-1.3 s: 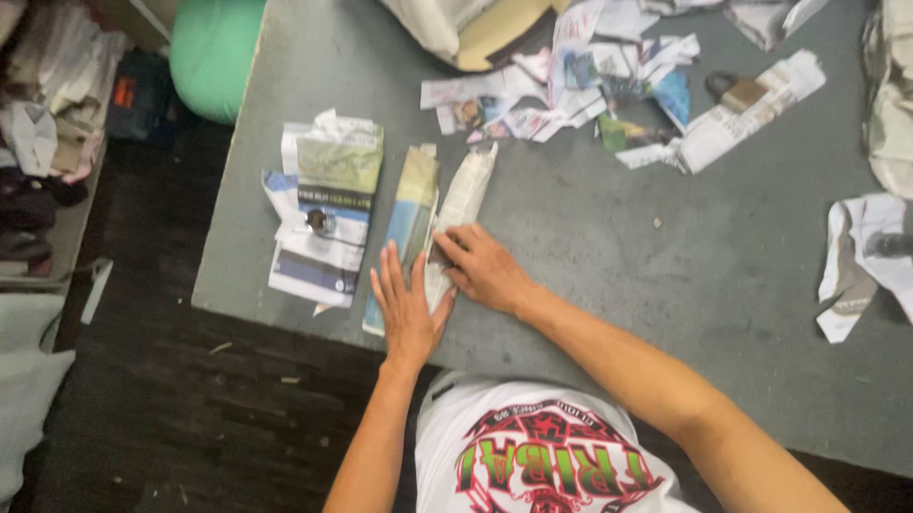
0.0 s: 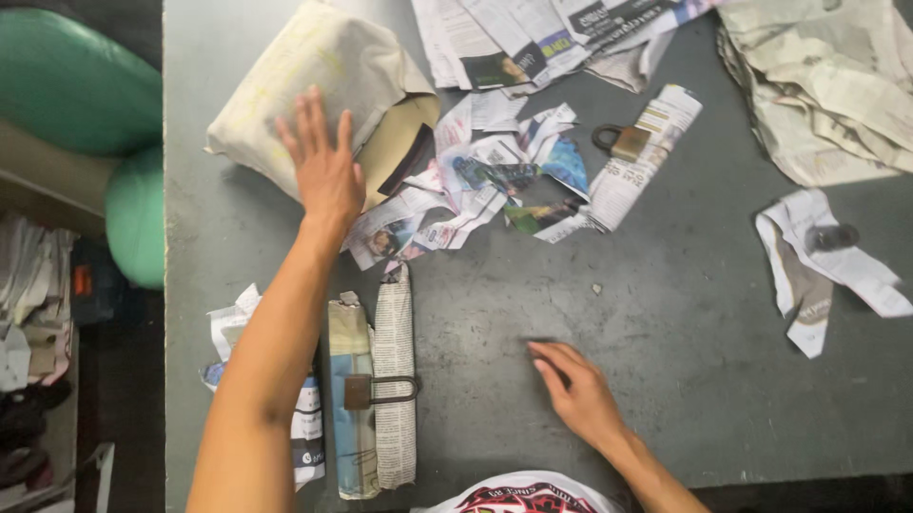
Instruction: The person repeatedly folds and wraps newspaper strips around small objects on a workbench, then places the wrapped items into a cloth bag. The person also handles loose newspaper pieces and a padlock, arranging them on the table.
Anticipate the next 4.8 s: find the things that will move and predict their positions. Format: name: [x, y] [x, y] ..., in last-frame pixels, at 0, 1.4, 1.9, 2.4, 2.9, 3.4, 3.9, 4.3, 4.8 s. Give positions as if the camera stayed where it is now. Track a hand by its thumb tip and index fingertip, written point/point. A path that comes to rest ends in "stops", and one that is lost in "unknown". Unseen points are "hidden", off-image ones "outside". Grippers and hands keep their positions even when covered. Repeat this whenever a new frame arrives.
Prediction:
cream cloth bag: [325, 103] [315, 82] [326, 89] [330, 195] stops
long red-edged newspaper strip: hidden [368, 115] [384, 138] [521, 337] [582, 393] [598, 388] [600, 386] [596, 403] [618, 388]
left hand: [352, 163]/[345, 110] [274, 78]/[276, 72] [294, 90]/[295, 72] [506, 311]/[506, 294] [552, 375]/[558, 349] [539, 380]/[559, 379] [557, 410]/[554, 363] [547, 413]/[545, 414] [503, 415]/[519, 416]
right hand: [540, 366]/[534, 344] [381, 99]/[370, 85] [409, 136]/[401, 127] [546, 316]/[529, 309] [596, 384]/[584, 366] [625, 379]/[620, 362] [638, 383]/[639, 348] [668, 371]/[667, 355] [711, 340]/[720, 331]

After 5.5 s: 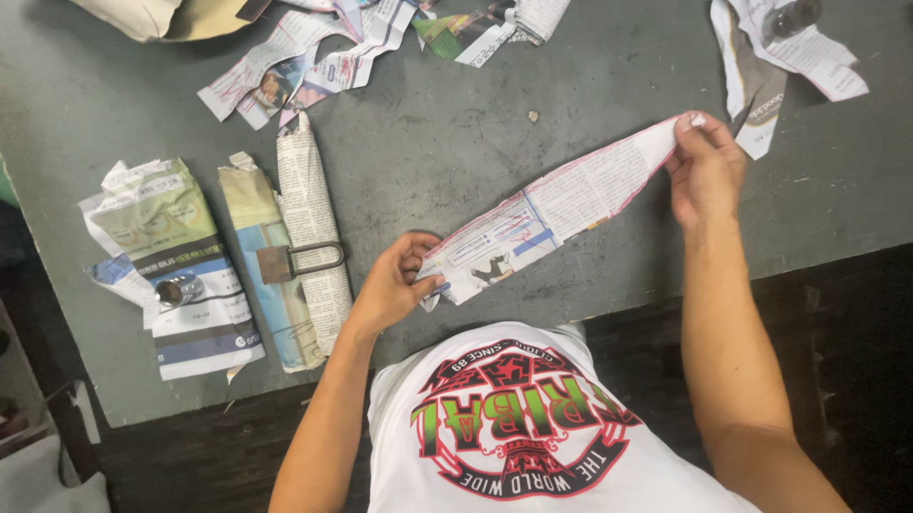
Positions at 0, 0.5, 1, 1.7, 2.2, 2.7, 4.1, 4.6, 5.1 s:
long red-edged newspaper strip: [553, 211] [556, 194] [523, 185] [516, 193] [516, 188] [515, 192] [508, 200] [649, 196] [811, 162]
left hand: [442, 283]/[440, 247] [424, 277]/[423, 264] [384, 258]/[380, 249] [404, 289]/[397, 250] [398, 280]/[400, 263] [398, 286]/[398, 262] [399, 272]/[402, 260] [545, 217]/[525, 192] [764, 192]/[741, 164]
right hand: [684, 124]/[693, 116] [715, 84]/[711, 87] [680, 93]/[681, 90] [667, 100]/[664, 96] [670, 103]/[668, 98] [668, 110]/[671, 97] [550, 208]/[556, 165] [685, 209]/[675, 190] [873, 168]/[879, 144]

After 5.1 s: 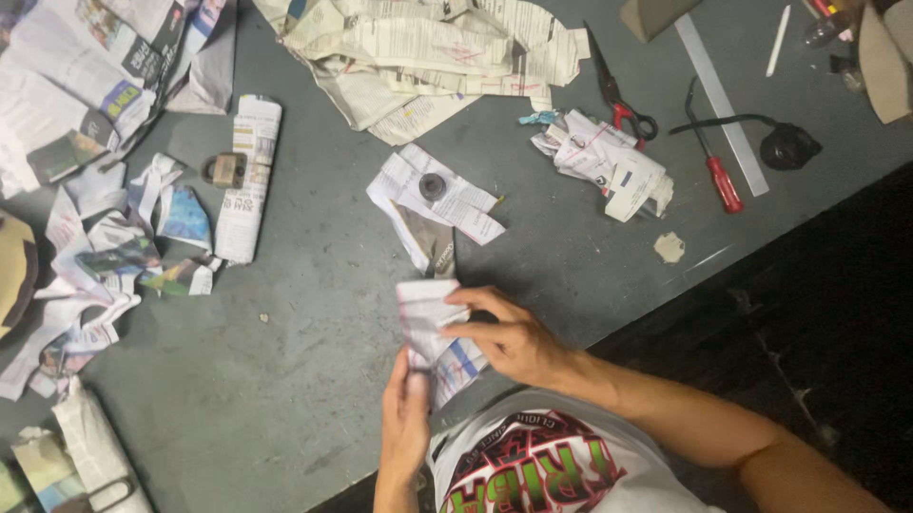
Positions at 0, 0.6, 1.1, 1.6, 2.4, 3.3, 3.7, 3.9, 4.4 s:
long red-edged newspaper strip: [439, 339] [502, 300] [529, 229] [554, 237] [527, 289] [536, 271] [546, 275] [544, 280] [565, 257]
bundle of newspaper scraps: [606, 162] [606, 162] [606, 162] [606, 162] [578, 153] [499, 283] [516, 278] [512, 279] [533, 255]
left hand: [421, 369]/[419, 339] [503, 344]/[475, 304] [485, 352]/[478, 339] [489, 372]/[481, 350] [468, 392]/[468, 388] [527, 333]/[519, 320] [562, 377]/[551, 313] [539, 354]/[553, 308] [570, 286]/[581, 257]
right hand: [476, 336]/[446, 333] [496, 253]/[490, 204] [548, 154]/[554, 121] [610, 124]/[600, 111] [604, 182]/[603, 133] [534, 302]/[525, 277] [576, 311]/[566, 244] [570, 336]/[558, 255] [582, 298]/[578, 259]

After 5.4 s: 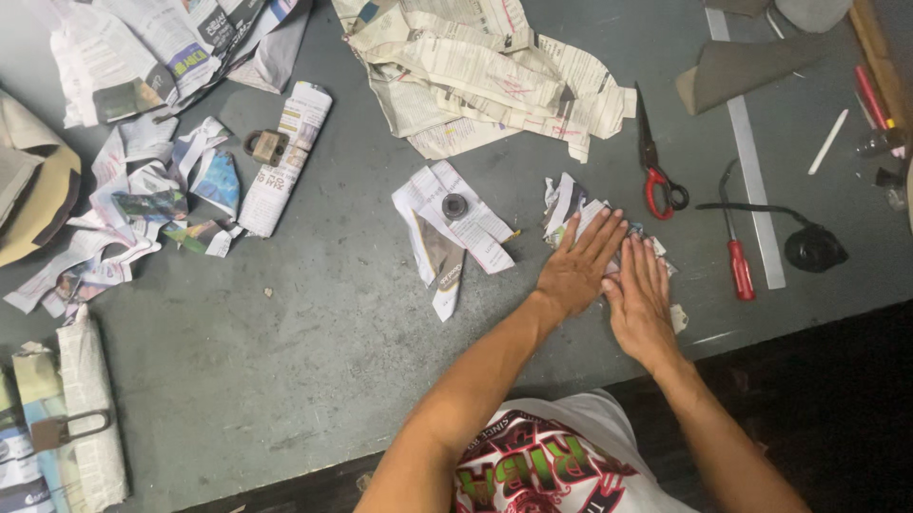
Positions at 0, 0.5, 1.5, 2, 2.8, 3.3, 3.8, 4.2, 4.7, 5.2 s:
long red-edged newspaper strip: [622, 249] [607, 253] [612, 233] [617, 216] [629, 208] stops
bundle of newspaper scraps: [592, 231] [591, 237] [607, 211] [607, 201] [623, 195] stops
yellow padlock: hidden hidden hidden hidden hidden hidden hidden hidden [644, 222] [636, 239]
left hand: [617, 275]/[623, 224] [581, 291]/[591, 244] [597, 263]/[575, 218] [612, 277]/[619, 237] [624, 262]/[630, 223] [624, 289]/[627, 264] [623, 284]/[617, 265] [634, 281]/[641, 247] [628, 275]/[610, 214] [593, 341]/[594, 276]
right hand: [607, 284]/[631, 243] [596, 296]/[623, 254] [620, 262]/[638, 230] [651, 236]/[656, 205] outside outside outside unknown

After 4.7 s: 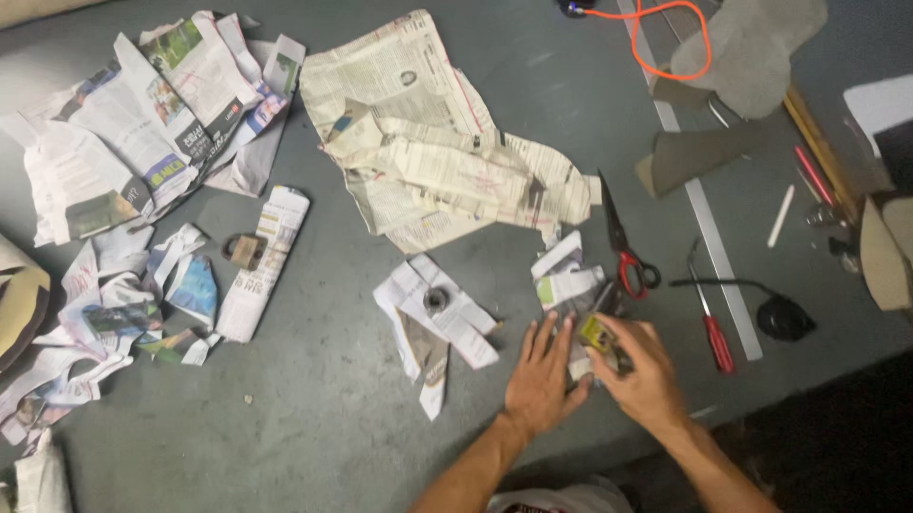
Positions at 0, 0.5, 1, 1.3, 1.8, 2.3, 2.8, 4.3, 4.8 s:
cream cloth bag: [20, 306] [20, 306] [20, 306] [20, 306] outside outside outside outside outside
yellow padlock: [598, 328] [591, 347] [589, 344] [589, 344] [589, 344] [589, 344] hidden hidden hidden
left hand: [588, 380]/[565, 322] [558, 466]/[552, 397] [216, 491]/[219, 459] outside outside outside outside outside outside
right hand: [590, 355]/[599, 315] [578, 376]/[593, 345] [412, 438]/[409, 404] [352, 449]/[353, 424] [349, 444]/[349, 417] [247, 399]/[235, 379] outside outside outside/[139, 494]

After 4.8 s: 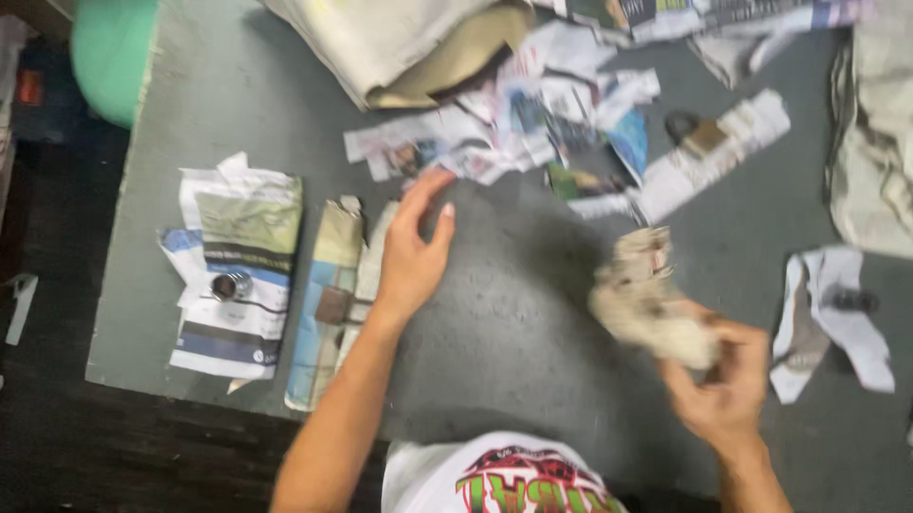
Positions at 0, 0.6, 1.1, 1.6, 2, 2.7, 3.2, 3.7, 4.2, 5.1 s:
yellowed newspaper sheet with portrait: [649, 302] [606, 350] [579, 314] [566, 318] [554, 314] [544, 311] [538, 312] [573, 318] [637, 310] [623, 338]
left hand: [449, 212]/[449, 176] [562, 327]/[575, 272] [487, 261]/[482, 252] [472, 269]/[469, 243] [456, 241]/[466, 244] [438, 221]/[434, 221] [541, 317]/[530, 275] [572, 339]/[590, 295] [609, 314]/[618, 263] [550, 321]/[551, 233]
right hand: [659, 350]/[701, 318] [562, 392]/[578, 346] [573, 410]/[575, 384] [570, 412]/[572, 398] [543, 353]/[549, 313] [530, 358]/[528, 330] [544, 349]/[543, 328] [648, 276]/[661, 267] [730, 309]/[731, 309] [707, 391]/[742, 377]

